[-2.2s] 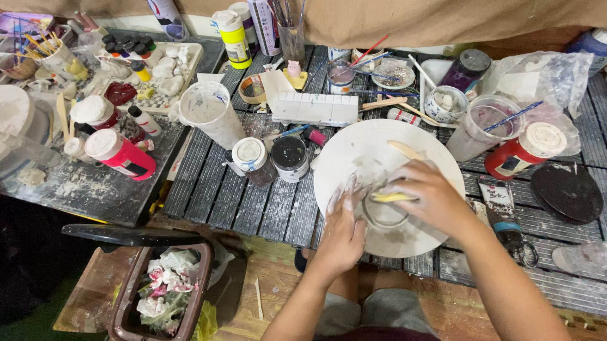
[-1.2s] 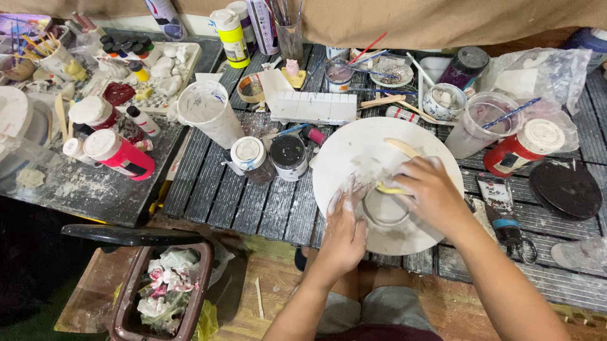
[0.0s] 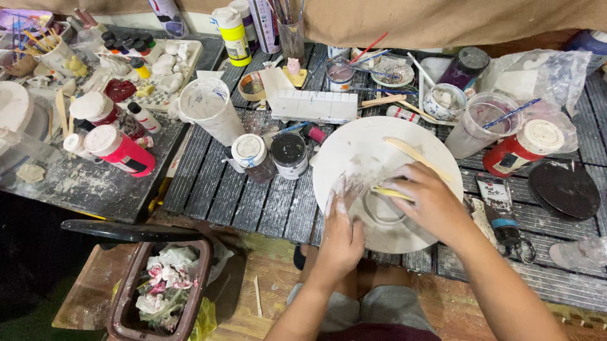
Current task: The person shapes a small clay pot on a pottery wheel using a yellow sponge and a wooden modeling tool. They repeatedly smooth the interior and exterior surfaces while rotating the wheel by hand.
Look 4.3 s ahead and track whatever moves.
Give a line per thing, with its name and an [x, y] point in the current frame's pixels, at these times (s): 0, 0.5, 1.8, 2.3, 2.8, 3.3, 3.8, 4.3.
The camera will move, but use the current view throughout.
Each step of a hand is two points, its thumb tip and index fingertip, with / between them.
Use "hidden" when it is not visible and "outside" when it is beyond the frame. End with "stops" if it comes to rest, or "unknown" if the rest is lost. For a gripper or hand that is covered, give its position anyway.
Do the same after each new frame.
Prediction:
yellow sponge: [392, 193] [379, 194] [382, 192] [396, 183] [449, 179] [447, 192] [447, 180] [452, 185]
small clay pot: [386, 204] [386, 204] [386, 204] [386, 204] [392, 200] [389, 198] [397, 198] [400, 198]
left hand: [359, 219]/[342, 179] [360, 222]/[345, 182] [366, 225]/[355, 184] [365, 204]/[354, 162] [375, 201]/[373, 159] [378, 190]/[394, 157] [389, 189]/[398, 158] [392, 187]/[405, 162]
right hand: [391, 201]/[386, 187] [390, 203]/[376, 190] [390, 197]/[380, 184] [398, 194]/[389, 179] [440, 184]/[447, 170] [438, 192]/[444, 177] [440, 184]/[443, 170] [442, 186]/[454, 171]

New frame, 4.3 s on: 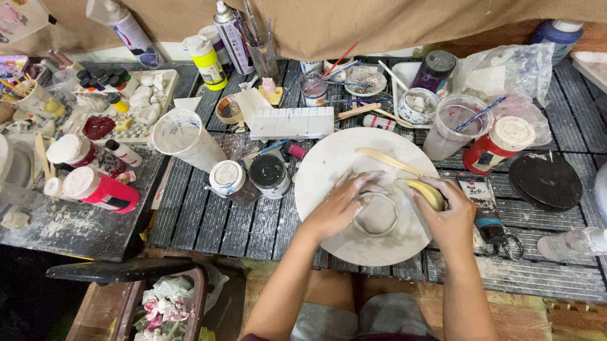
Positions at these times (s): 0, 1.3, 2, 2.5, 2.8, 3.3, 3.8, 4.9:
yellow sponge: [426, 193] [458, 219] [457, 184] [455, 163] [445, 149] [446, 148] [445, 139] [424, 136]
small clay pot: [375, 212] [390, 203] [393, 182] [395, 175] [391, 171] [391, 172] [390, 168] [386, 164]
left hand: [367, 202]/[377, 175] [390, 177]/[395, 160] [391, 157]/[398, 143] [387, 152]/[396, 138] [383, 145]/[392, 133] [379, 141]/[385, 133] [377, 138]/[386, 131] [362, 153]/[358, 133]
right hand: [416, 196]/[426, 179] [463, 221]/[471, 209] [460, 190]/[466, 178] [461, 168]/[465, 157] [451, 153]/[452, 142] [451, 155]/[456, 141] [439, 150]/[451, 135] [419, 144]/[423, 132]

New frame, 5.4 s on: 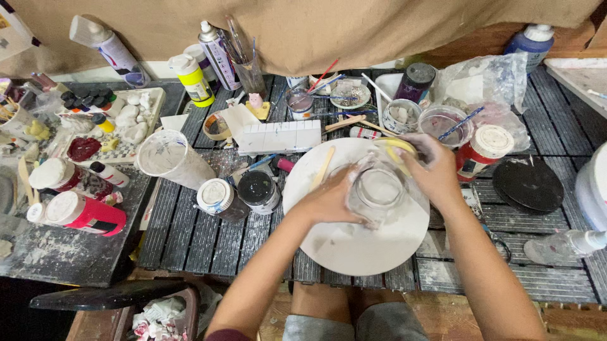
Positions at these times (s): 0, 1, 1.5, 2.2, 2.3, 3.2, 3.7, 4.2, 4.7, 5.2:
yellow sponge: [396, 148] [436, 228] [326, 211] stops
wooden modeling tool: [323, 168] [323, 168] [343, 169] [438, 196] [450, 235] [406, 277] [406, 266] [403, 271] [417, 270] [413, 277]
small clay pot: [378, 187] [381, 211] stops
left hand: [366, 228]/[368, 158] [365, 243]/[342, 192] [334, 239]/[291, 194] [314, 206]/[297, 192] [322, 213]/[301, 193] [347, 244]/[349, 223] stops
right hand: [399, 153]/[402, 139] [439, 231]/[444, 217] [362, 172]/[356, 146] [450, 208]/[449, 187] [461, 247]/[452, 221] [397, 271]/[394, 257] [396, 263]/[393, 255] [395, 266]/[391, 254] [405, 260]/[403, 253] [399, 265]/[401, 258]

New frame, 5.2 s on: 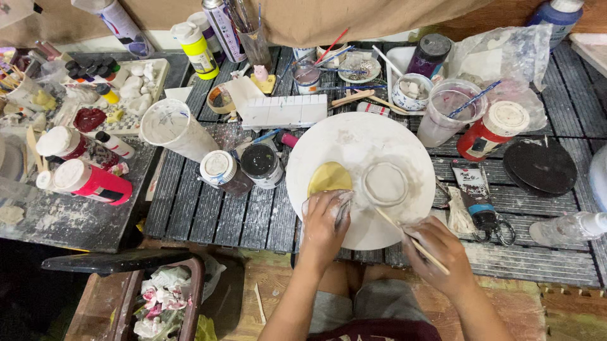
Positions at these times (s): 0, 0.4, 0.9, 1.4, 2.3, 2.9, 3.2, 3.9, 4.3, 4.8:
wooden modeling tool: [412, 241] [415, 242] [421, 241] [419, 240] [432, 232] [419, 236] [411, 240] [398, 235] [400, 237] [415, 233]
left hand: [347, 214]/[350, 194] [349, 217]/[348, 195] [348, 213]/[351, 194] [348, 213]/[350, 195] [338, 212]/[339, 193] [339, 218]/[337, 198] [341, 220]/[344, 200] [340, 219]/[343, 201] [338, 216]/[343, 199] [332, 214]/[335, 197]
right hand: [399, 238]/[401, 231] [403, 240]/[405, 230] [404, 239]/[407, 234] [405, 237]/[409, 233] [431, 235]/[426, 227] [414, 235]/[409, 233] [407, 241]/[411, 239] [399, 246]/[400, 238] [400, 247]/[403, 242] [418, 238]/[419, 236]

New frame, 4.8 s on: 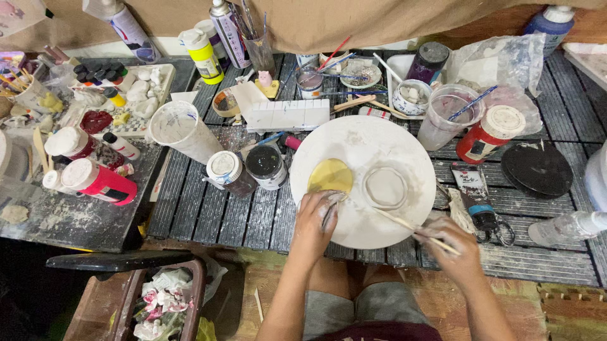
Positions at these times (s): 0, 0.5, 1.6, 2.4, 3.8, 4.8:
wooden modeling tool: [416, 231] [420, 235] [422, 229] [452, 222] [427, 249] [447, 229]
left hand: [336, 211]/[338, 194] [336, 213]/[339, 195] [329, 210]/[334, 193] [327, 206]/[326, 186] [334, 217]/[335, 198] [327, 215]/[331, 195]
right hand: [420, 236]/[420, 234] [422, 241]/[424, 240] [425, 237]/[426, 232] [454, 227]/[452, 223] [423, 256]/[422, 250] [443, 234]/[441, 229]

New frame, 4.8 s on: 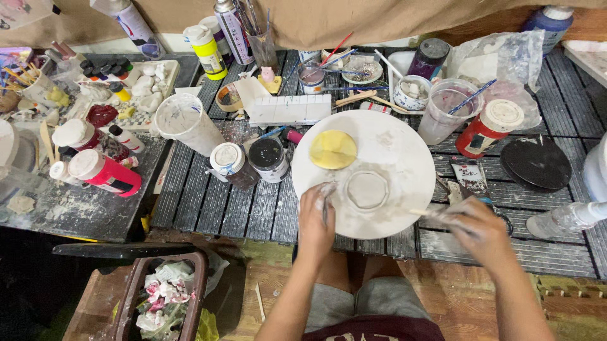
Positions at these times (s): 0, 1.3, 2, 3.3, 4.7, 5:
wooden modeling tool: [446, 220] [406, 199] [408, 211] [401, 212] [410, 213] [410, 213]
white pottery wheel: [363, 174] [364, 183] [368, 192] stops
left hand: [328, 204]/[332, 185] [331, 220]/[314, 194] [317, 228]/[309, 205] [325, 226]/[305, 197] [331, 241]/[313, 201] [333, 240]/[316, 200]
right hand: [442, 225]/[440, 219] [415, 216]/[416, 203] [415, 227]/[417, 211] [409, 228]/[412, 211] [414, 220]/[413, 209] [418, 218]/[414, 208]

